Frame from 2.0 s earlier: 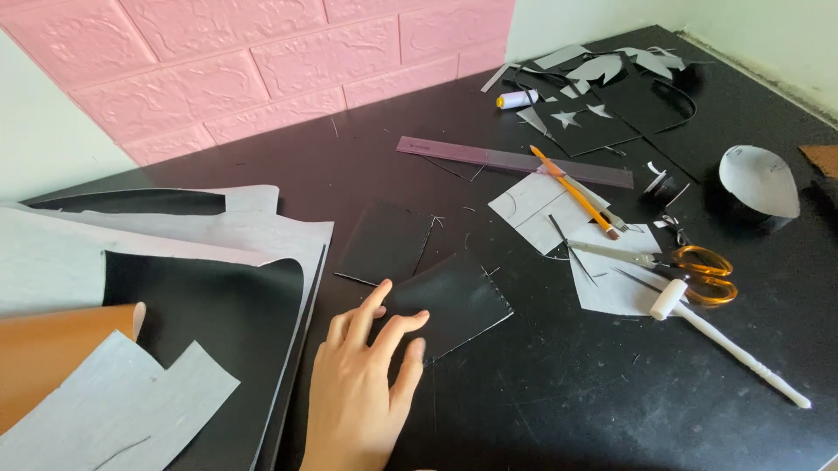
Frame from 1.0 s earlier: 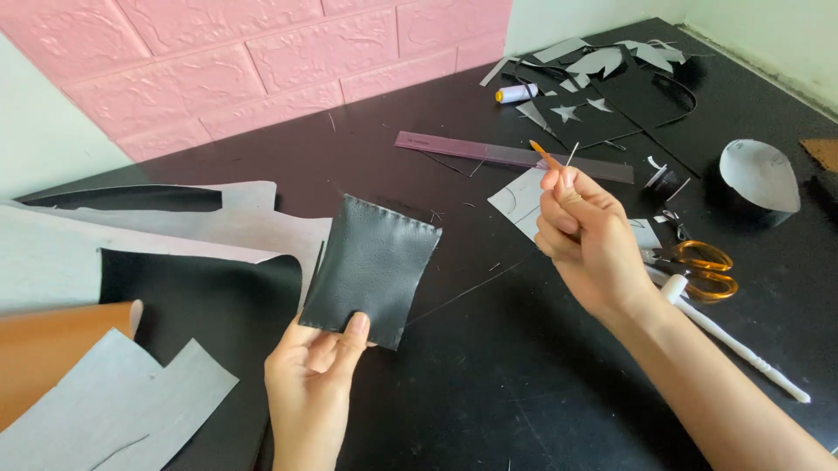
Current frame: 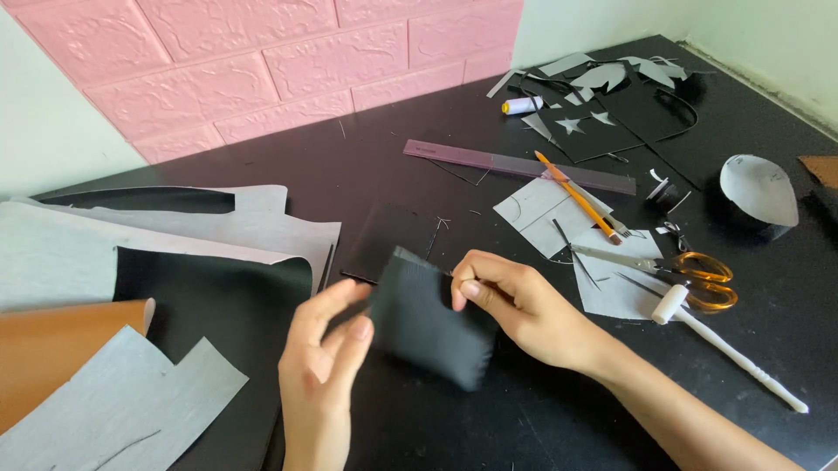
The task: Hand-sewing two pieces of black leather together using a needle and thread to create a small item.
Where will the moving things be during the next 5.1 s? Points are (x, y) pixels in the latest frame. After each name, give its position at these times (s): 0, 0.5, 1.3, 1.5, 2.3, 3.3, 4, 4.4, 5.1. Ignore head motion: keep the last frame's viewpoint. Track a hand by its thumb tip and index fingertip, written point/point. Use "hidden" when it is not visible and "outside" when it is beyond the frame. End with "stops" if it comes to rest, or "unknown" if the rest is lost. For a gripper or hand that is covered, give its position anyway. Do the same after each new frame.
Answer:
black stitched leather pouch: (429, 318) (419, 382) (386, 345) (382, 344) (406, 352) (404, 366) (406, 365) (419, 368) (430, 377)
sewing needle with thread: (449, 275) (444, 276) (436, 279) (434, 279) (422, 299) (418, 310) (418, 310) (415, 315) (408, 321)
left hand: (369, 321)/(358, 283) (434, 364)/(375, 276) (394, 335)/(366, 374) (391, 334)/(357, 375) (391, 335)/(388, 333) (394, 333)/(387, 314) (398, 336)/(396, 319) (402, 349)/(408, 334) (404, 356)/(420, 343)
right hand: (461, 281)/(458, 312) (434, 337)/(440, 368) (468, 263)/(450, 255) (447, 290)/(436, 271) (437, 306)/(425, 299) (427, 315)/(417, 309) (430, 315)/(418, 309) (427, 317)/(417, 317) (423, 321)/(413, 323)

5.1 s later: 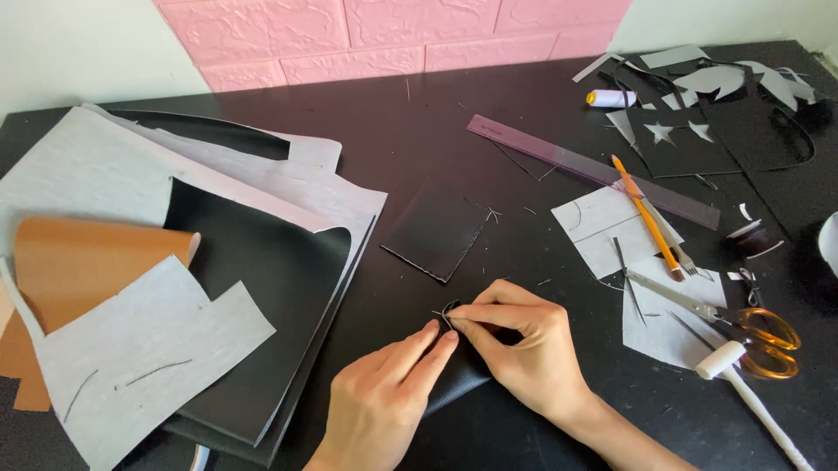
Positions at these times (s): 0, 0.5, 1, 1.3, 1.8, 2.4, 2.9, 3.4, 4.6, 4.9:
black stitched leather pouch: (452, 373) (460, 358) (453, 362) (424, 322) (379, 315) (395, 320) (420, 351) (429, 364) (430, 364) (435, 357)
sewing needle with thread: (443, 314) (465, 308) (488, 289) (467, 283) (420, 270) (438, 295) (459, 355) (461, 380) (474, 356) (471, 317)
left hand: (430, 345)/(449, 338) (443, 339)/(460, 337) (446, 351)/(477, 336) (394, 334)/(427, 305) (349, 290)/(378, 274) (366, 293)/(394, 287) (397, 313)/(420, 313) (417, 321)/(441, 322) (422, 323)/(441, 325) (444, 346)/(440, 336)
right hand: (457, 317)/(447, 317) (471, 307)/(466, 309) (484, 301)/(480, 294) (471, 314)/(468, 309) (470, 324)/(472, 330) (460, 432)/(457, 434) (476, 331)/(460, 340) (468, 353)/(467, 361) (477, 331)/(473, 339) (486, 298)/(490, 311)

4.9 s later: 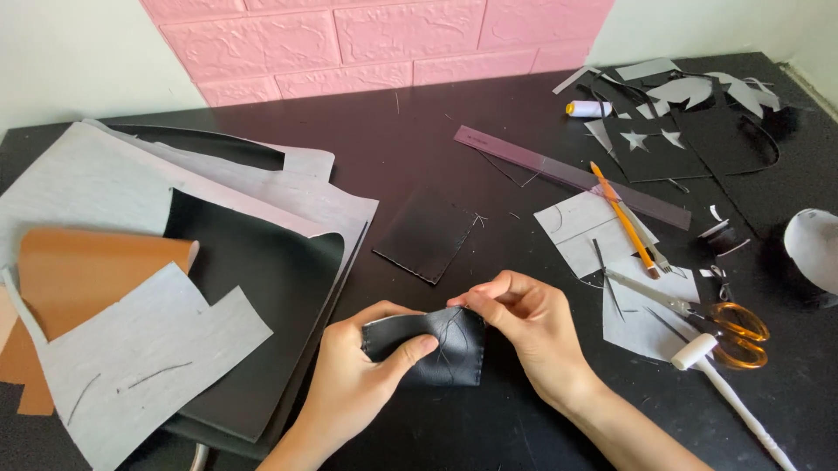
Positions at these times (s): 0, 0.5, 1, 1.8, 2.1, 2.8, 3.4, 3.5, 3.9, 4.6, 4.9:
black stitched leather pouch: (426, 349) (428, 354) (428, 352) (438, 381) (436, 382) (418, 343) (420, 351) (422, 353) (427, 365) (433, 377) (439, 383)
sewing needle with thread: (458, 311) (466, 301) (459, 295) (577, 240) (623, 219) hidden hidden hidden (481, 299) (511, 274) (538, 258)
left hand: (434, 339)/(430, 330) (433, 333)/(427, 330) (429, 330)/(427, 326) (444, 359)/(452, 353) (444, 358)/(449, 346) (420, 324)/(424, 315) (428, 334)/(429, 323) (431, 337)/(432, 326) (431, 339)/(437, 330) (444, 354)/(450, 341) (447, 357)/(454, 344)
right hand: (473, 293)/(476, 305) (469, 299)/(446, 277) (471, 295)/(434, 270) (594, 223)/(581, 228) (642, 198)/(625, 206) (476, 295)/(463, 267) (470, 312)/(464, 303) (471, 309)/(466, 305) (519, 277)/(493, 267) (514, 264)/(506, 294) (540, 262)/(535, 273)

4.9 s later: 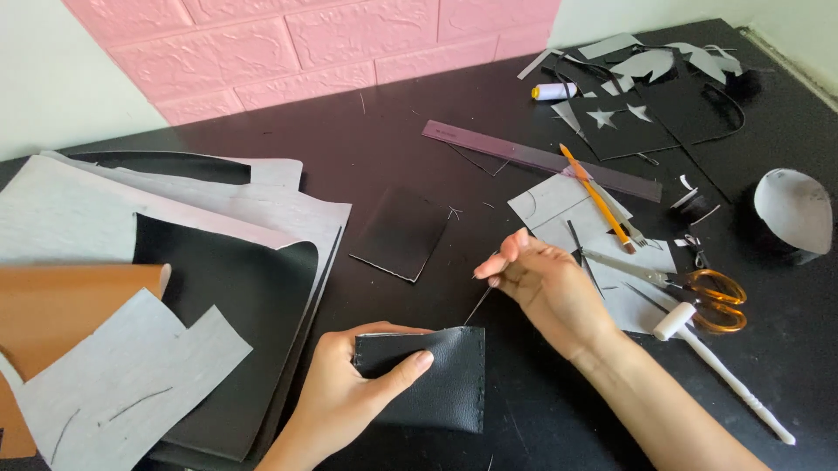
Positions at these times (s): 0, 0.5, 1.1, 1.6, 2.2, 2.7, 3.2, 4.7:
black stitched leather pouch: (423, 381) (422, 386) (416, 373) (405, 373) (397, 363) (396, 365) (398, 368) (398, 374)
sewing needle with thread: (513, 245) (620, 193) (526, 247) (437, 298) (436, 315) (434, 315) (427, 323) hidden
left hand: (428, 355)/(435, 341) (427, 362)/(434, 346) (423, 348)/(429, 344) (413, 339)/(417, 341) (401, 323)/(407, 325) stops
right hand: (515, 249)/(511, 261) (603, 191)/(592, 201) (543, 212)/(519, 218) (443, 309)/(448, 318) (445, 310)/(435, 322) (447, 315)/(436, 328) (439, 318)/(432, 332) (437, 320)/(427, 331)

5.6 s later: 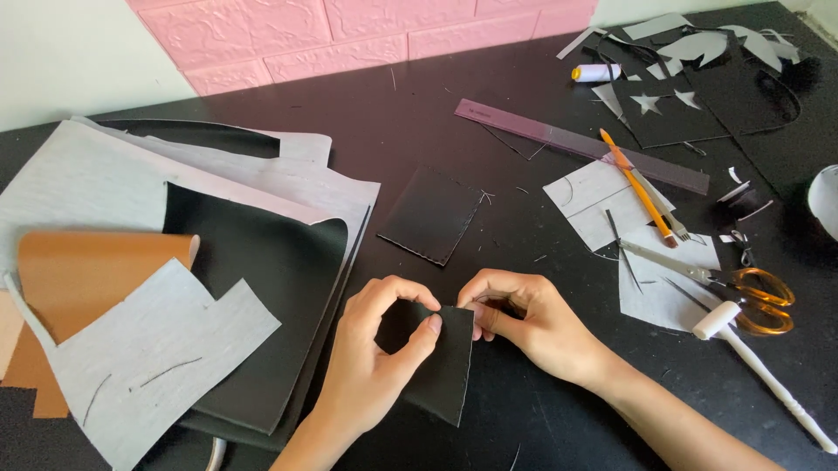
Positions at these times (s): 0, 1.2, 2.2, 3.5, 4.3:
black stitched leather pouch: (429, 362) (440, 360) (438, 346) (457, 402) (442, 395)
left hand: (434, 320)/(436, 314) (448, 317)/(445, 314) (425, 309)/(424, 297) (460, 367)/(447, 334) (438, 368)/(430, 342)
right hand: (466, 307)/(460, 322) (469, 309)/(461, 322) (473, 295)/(462, 304) (524, 302)/(504, 300) (514, 315)/(506, 304)

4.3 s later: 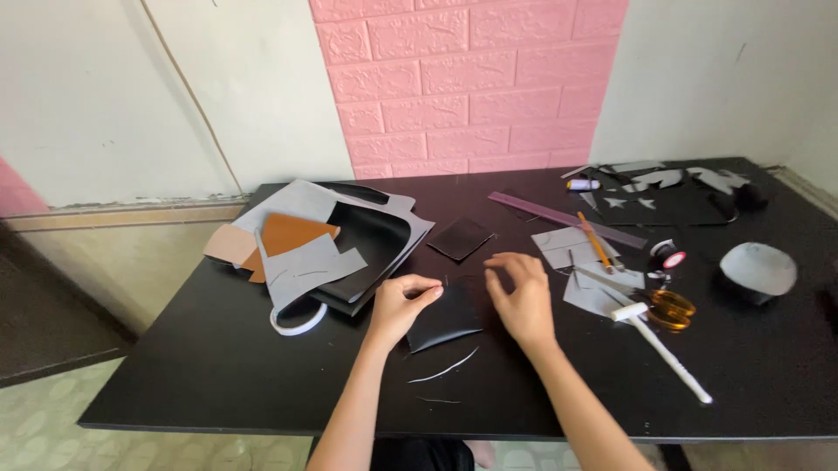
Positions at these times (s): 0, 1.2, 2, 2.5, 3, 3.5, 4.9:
right hand: (491, 273)/(488, 266) (462, 286)/(462, 285) (462, 290)/(464, 292) (461, 294)/(463, 295) (464, 291)/(467, 293) (464, 290)/(466, 291) (517, 265)/(511, 269)

